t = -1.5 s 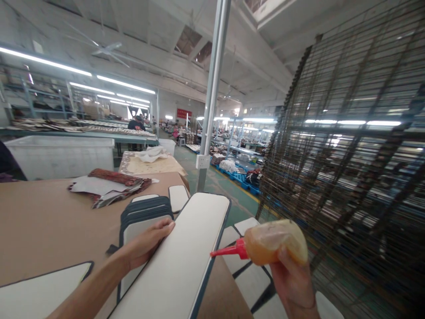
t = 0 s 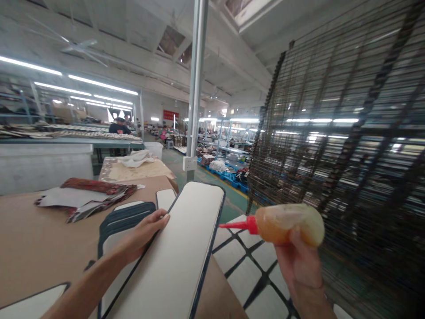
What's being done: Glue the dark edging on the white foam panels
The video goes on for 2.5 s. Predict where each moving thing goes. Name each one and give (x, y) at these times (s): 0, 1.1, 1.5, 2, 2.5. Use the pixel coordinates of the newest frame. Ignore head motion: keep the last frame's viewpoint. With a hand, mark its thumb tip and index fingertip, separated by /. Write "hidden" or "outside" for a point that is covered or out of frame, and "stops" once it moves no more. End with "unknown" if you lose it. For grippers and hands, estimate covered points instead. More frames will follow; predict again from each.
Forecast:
glue squeeze bottle with red nozzle: (282, 224) (248, 223) (246, 225) hidden hidden
white foam panel with dark edging: (178, 253) (185, 267) (182, 268) (178, 264) (175, 263)
left hand: (176, 215)/(169, 221) (186, 233)/(187, 225) (174, 237)/(182, 223) (171, 238)/(178, 217) (169, 236)/(176, 217)
right hand: (295, 223)/(295, 211) (255, 221)/(260, 211) (252, 224)/(257, 216) unknown

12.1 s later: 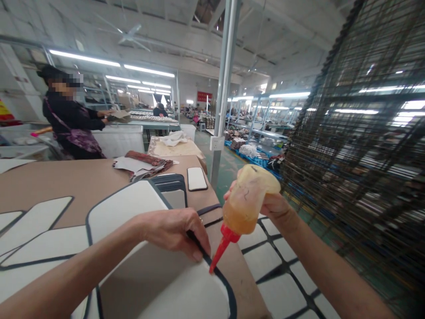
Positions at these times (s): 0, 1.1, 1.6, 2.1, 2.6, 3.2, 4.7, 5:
glue squeeze bottle with red nozzle: (246, 201) (259, 208) (260, 206) (261, 192) (264, 196) (261, 209) (265, 211) (261, 201)
white foam panel with dark edging: (156, 270) (153, 270) (137, 259) (131, 249) (137, 250) (135, 262) (151, 245) (163, 238)
left hand: (204, 264)/(214, 268) (208, 257)/(209, 260) (192, 227)/(190, 232) (187, 222)/(187, 228) (187, 208)/(186, 217) (185, 210)/(184, 217) (170, 197)/(171, 196) (171, 199)/(167, 202)
right hand: (255, 197)/(240, 176) (278, 200)/(251, 180) (266, 202)/(261, 179) (267, 189)/(261, 166) (272, 197)/(269, 175) (268, 207)/(266, 186) (269, 212)/(275, 197) (266, 200)/(274, 188)

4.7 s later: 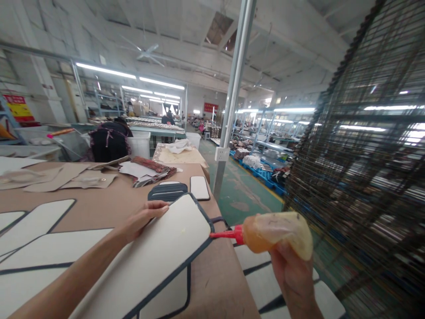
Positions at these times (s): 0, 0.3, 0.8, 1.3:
glue squeeze bottle with red nozzle: (274, 233) (269, 221) (259, 219) (245, 221)
white foam panel with dark edging: (149, 261) (162, 254) (165, 251) (160, 253)
left hand: (173, 209)/(174, 207) (174, 211)/(169, 213) (171, 212)/(167, 215) (162, 211)/(160, 216)
right hand: (280, 236)/(285, 218) (275, 221)/(283, 208) (263, 219)/(272, 206) (250, 221)/(256, 208)

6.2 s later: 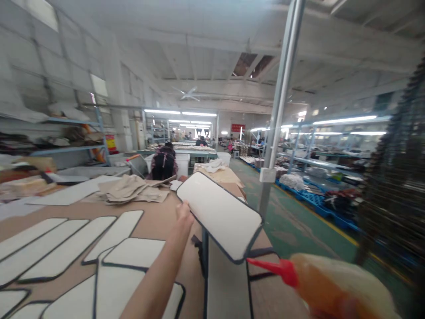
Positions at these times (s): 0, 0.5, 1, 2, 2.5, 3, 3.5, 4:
glue squeeze bottle with red nozzle: hidden hidden (284, 265) (348, 236) (333, 236) (338, 248) (342, 264) (349, 272)
white foam panel with dark edging: (219, 215) (259, 238) (260, 237) (221, 265) (213, 269) (205, 273) (196, 277) (193, 274)
left hand: (195, 191)/(195, 191) (213, 243)/(214, 233) (217, 304)/(220, 285) (220, 235)/(225, 230) unknown

